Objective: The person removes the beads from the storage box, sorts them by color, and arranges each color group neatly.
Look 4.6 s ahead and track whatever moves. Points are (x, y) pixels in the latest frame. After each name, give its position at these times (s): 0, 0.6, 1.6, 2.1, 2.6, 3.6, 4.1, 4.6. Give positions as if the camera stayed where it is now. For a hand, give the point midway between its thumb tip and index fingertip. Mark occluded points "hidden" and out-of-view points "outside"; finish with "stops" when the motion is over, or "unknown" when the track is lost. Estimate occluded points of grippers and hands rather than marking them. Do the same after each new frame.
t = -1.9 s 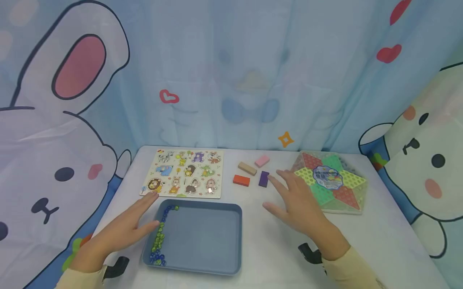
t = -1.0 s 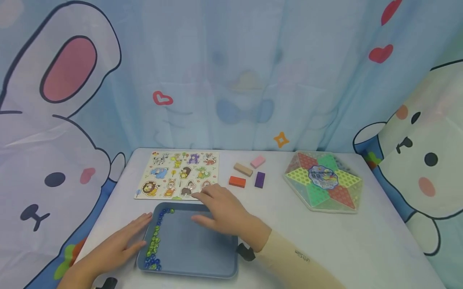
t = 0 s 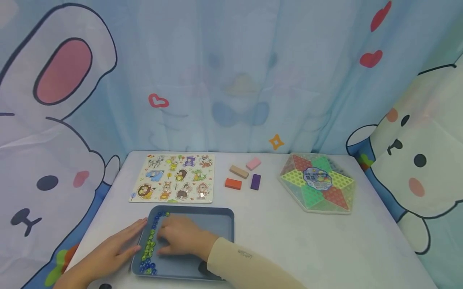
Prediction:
green glass bead: hidden hidden hidden (148, 261) (164, 233) (243, 206) (260, 219) (262, 226)
right hand: (164, 248) (159, 256) (155, 266) (155, 264) (170, 234) (249, 209) (267, 222) (270, 227)

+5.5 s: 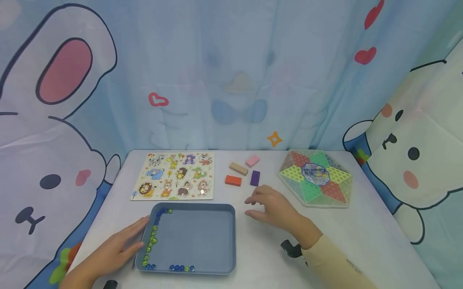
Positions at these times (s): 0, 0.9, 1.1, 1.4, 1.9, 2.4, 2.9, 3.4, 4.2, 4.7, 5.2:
blue glass bead: (172, 267) (172, 267) (172, 267) (172, 267) (172, 267) (165, 266) (164, 259) (170, 237) (216, 208) (248, 211) (263, 230)
right hand: (252, 210) (190, 238) (184, 245) (182, 254) (176, 263) (171, 269) (170, 260) (177, 239) (224, 212) (254, 213) (270, 232)

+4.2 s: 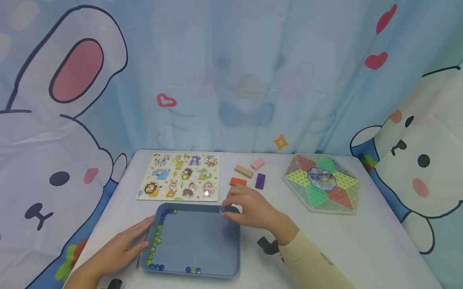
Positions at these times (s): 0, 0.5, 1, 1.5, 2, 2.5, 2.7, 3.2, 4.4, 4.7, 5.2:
blue glass bead: (221, 210) (253, 214) (268, 234) (270, 243) stops
blue glass bead: (188, 270) (188, 270) (188, 270) (188, 270) (188, 270) (188, 270) (188, 270) (188, 270) (181, 269) (177, 262) (188, 232)
right hand: (229, 214) (259, 217) (275, 237) (278, 245) (277, 241) (244, 223) (227, 226) (199, 248) (188, 271) (185, 264) (195, 234)

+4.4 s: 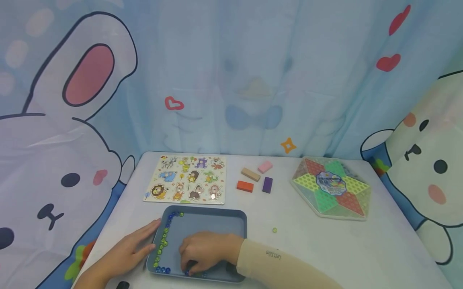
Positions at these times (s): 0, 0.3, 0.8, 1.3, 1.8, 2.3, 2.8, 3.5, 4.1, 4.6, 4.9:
blue glass bead: (187, 272) (183, 265) (194, 235) (234, 214) (265, 218) (283, 235) (285, 247) (285, 251) stops
right hand: (193, 275) (191, 267) (201, 237) (240, 216) (272, 221) (289, 237) (293, 249) (294, 241) (249, 231) (215, 246) (209, 260)

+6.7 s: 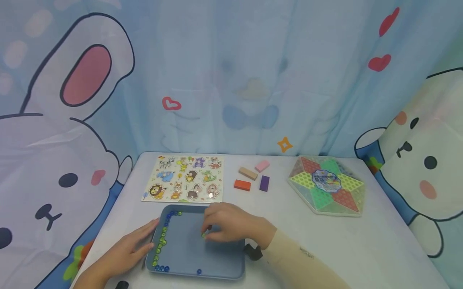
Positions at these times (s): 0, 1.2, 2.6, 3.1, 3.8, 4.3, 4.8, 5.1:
green glass bead: (204, 236) (281, 224) stops
right hand: (211, 237) (287, 226) (286, 228) (287, 223) (247, 219) (203, 237) (187, 260) (184, 268)

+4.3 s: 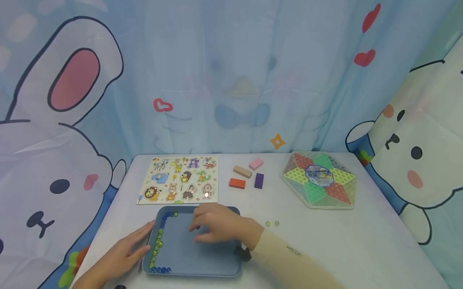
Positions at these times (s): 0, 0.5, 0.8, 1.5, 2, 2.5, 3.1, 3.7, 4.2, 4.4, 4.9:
blue glass bead: (169, 270) (169, 270) (169, 270) (168, 270) (174, 257) (201, 225) (243, 210) (273, 222) (283, 236) (285, 241) (285, 244)
right hand: (199, 236) (184, 260) (181, 268) (177, 272) (182, 260) (208, 228) (250, 212) (279, 224) (289, 238) (291, 242) (290, 244)

